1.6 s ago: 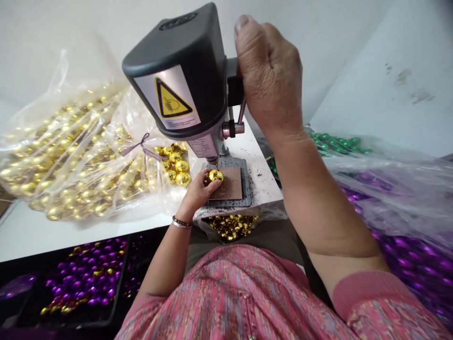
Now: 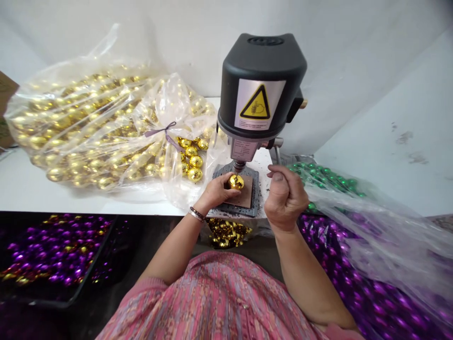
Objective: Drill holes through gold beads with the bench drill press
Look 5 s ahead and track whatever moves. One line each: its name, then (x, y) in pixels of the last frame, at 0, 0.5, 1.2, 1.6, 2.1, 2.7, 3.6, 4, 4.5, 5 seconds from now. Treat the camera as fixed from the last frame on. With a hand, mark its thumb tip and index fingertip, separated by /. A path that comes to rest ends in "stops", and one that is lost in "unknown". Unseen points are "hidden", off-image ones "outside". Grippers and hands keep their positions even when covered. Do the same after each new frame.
gold bead: (195, 175) (195, 175) (196, 174) (207, 179) (220, 184) (228, 179) (235, 182) (236, 183) (237, 183) hidden
drill press lever with red knob: (278, 175) (297, 153) (291, 160) (290, 161) (292, 162) (295, 160) (287, 170) (281, 174) (287, 166) (297, 154)
left hand: (239, 192)/(239, 178) (237, 195)/(235, 180) (195, 182)/(198, 167) (207, 181)/(209, 170) (223, 187)/(222, 173) (235, 182)/(226, 174) (238, 190)/(235, 172) (238, 191)/(237, 175) (239, 192)/(236, 175) (226, 202)/(226, 185)
right hand: (275, 178)/(266, 168) (308, 129)/(284, 153) (301, 149)/(279, 158) (299, 152)/(279, 159) (297, 155)/(278, 164) (299, 148)/(281, 161) (284, 169)/(274, 177) (277, 176)/(269, 178) (290, 165)/(275, 170) (315, 128)/(286, 150)

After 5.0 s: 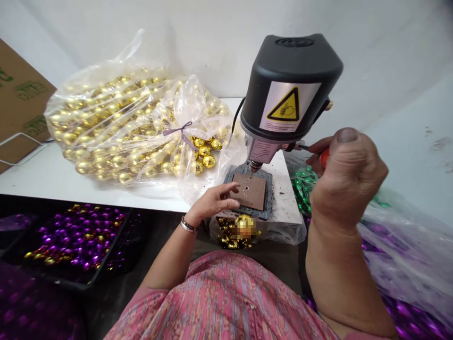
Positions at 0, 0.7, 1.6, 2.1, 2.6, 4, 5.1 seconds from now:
gold bead: (209, 161) (211, 161) (242, 181) (248, 182) (249, 182) (243, 195) hidden
drill press lever with red knob: (323, 157) (321, 159) (320, 163) (317, 164) (307, 174) (320, 161) (317, 166)
left hand: (238, 202)/(239, 185) (211, 166)/(212, 153) (246, 187)/(243, 174) (249, 190)/(249, 175) (251, 190)/(250, 176) (244, 205)/(244, 185) (197, 163)/(198, 160)
right hand: (348, 130)/(310, 152) (339, 141)/(307, 157) (332, 151)/(302, 158) (333, 153)/(304, 162) (303, 176)/(293, 178) (341, 142)/(310, 160) (334, 152)/(307, 164)

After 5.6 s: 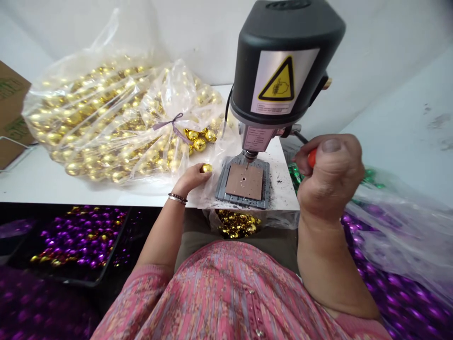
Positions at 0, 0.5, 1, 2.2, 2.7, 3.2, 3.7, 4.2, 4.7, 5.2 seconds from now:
gold bead: (206, 169) (233, 169) (233, 172) (245, 173) (246, 174) (246, 174) (247, 175) (242, 206) hidden hidden
gold bead: (200, 144) (200, 144) (200, 144) (200, 144) (200, 144) (200, 144) (200, 144) (200, 144) (200, 140) (215, 165)
drill press lever with red knob: (313, 153) (310, 153) (312, 152) (311, 154) (306, 157) (299, 163) (293, 165) (314, 152) (311, 157) (309, 157)
left hand: (212, 173)/(211, 170) (240, 173)/(236, 164) (238, 180)/(235, 163) (250, 178)/(248, 168) (251, 182)/(248, 169) (250, 182)/(248, 168) (249, 182)/(248, 171) (243, 217)/(246, 191) (203, 143)/(197, 138) (215, 160)/(218, 161)
right hand: (329, 139)/(301, 151) (323, 143)/(298, 153) (321, 149)/(297, 153) (315, 151)/(296, 159) (311, 146)/(291, 162) (300, 161)/(280, 160) (296, 163)/(277, 164) (327, 129)/(299, 151) (322, 140)/(294, 155) (320, 143)/(290, 156)

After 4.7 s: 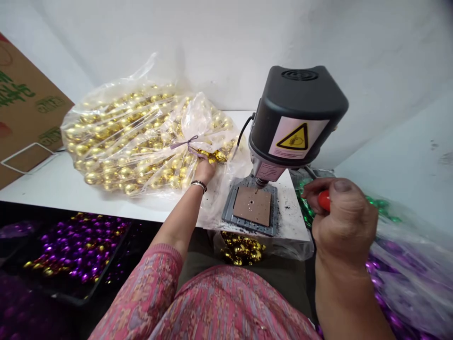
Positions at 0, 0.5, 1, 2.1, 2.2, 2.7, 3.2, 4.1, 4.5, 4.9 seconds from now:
gold bead: (211, 160) (226, 187) hidden (255, 198) (255, 197) (255, 198) (255, 199) hidden hidden hidden
gold bead: hidden hidden hidden hidden hidden hidden hidden hidden (192, 164) (219, 178)
drill press lever with red knob: (323, 195) (321, 195) (345, 160) (323, 189) (321, 191) (309, 196) (310, 196) (333, 178) (329, 186) (326, 189)
left hand: (213, 163)/(208, 158) (226, 182)/(228, 183) unknown
right hand: (333, 182)/(305, 189) (332, 184)/(302, 191) (363, 128)/(337, 165) (322, 188)/(309, 198) (318, 192)/(307, 201) (304, 205)/(293, 201) (312, 199)/(299, 193) (346, 168)/(319, 177) (336, 179)/(316, 181) (332, 184)/(313, 184)

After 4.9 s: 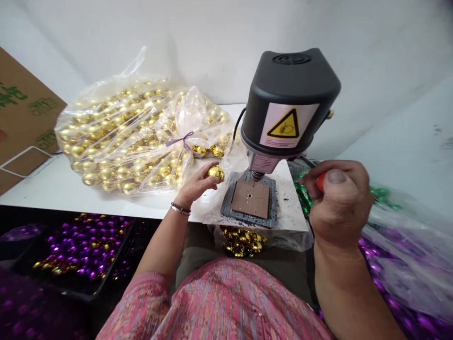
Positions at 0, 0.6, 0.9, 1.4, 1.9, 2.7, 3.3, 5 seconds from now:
gold bead: (216, 174) (236, 195) (238, 194) (243, 192) (249, 189) (252, 191) (253, 192) hidden
drill press lever with red knob: (321, 178) (336, 137) (332, 114) (338, 114) (338, 115) (327, 174) (303, 186) (320, 176)
left hand: (218, 178)/(219, 164) (234, 191)/(235, 184) (244, 203)/(238, 184) (247, 200)/(243, 185) (251, 198)/(251, 183) (254, 201)/(255, 187) (254, 201)/(256, 189) (198, 164)/(197, 161)
right hand: (326, 173)/(308, 174) (365, 102)/(334, 136) (354, 76)/(338, 106) (406, 50)/(337, 103) (401, 49)/(338, 105) (330, 164)/(313, 175) (299, 192)/(292, 188) (322, 171)/(307, 177)

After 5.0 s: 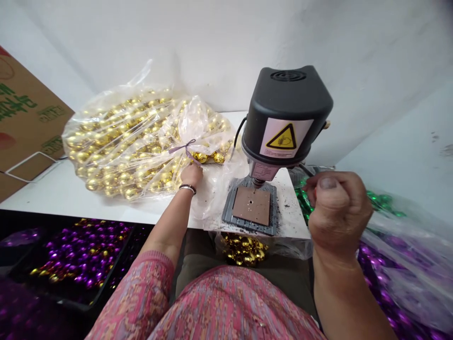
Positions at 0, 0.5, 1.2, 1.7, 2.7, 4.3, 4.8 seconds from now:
gold bead: (195, 165) (212, 176) (248, 196) (256, 198) (255, 199) hidden hidden
drill press lever with red knob: (320, 184) (315, 184) (317, 185) (316, 187) (311, 191) (327, 187) (324, 194)
clear plastic bag of gold beads: (145, 146) (145, 146) (145, 146) (145, 146) (145, 146) (157, 140) (154, 145)
left hand: (200, 169)/(199, 166) (217, 180)/(216, 170) (250, 201)/(246, 189) (254, 206)/(253, 187) (256, 207)/(254, 189) (138, 160)/(154, 162) (143, 164)/(149, 170)
right hand: (321, 179)/(307, 184) (314, 183)/(303, 185) (318, 183)/(305, 186) (316, 184)/(307, 189) (312, 192)/(299, 189) (323, 179)/(312, 190) (319, 188)/(309, 188)

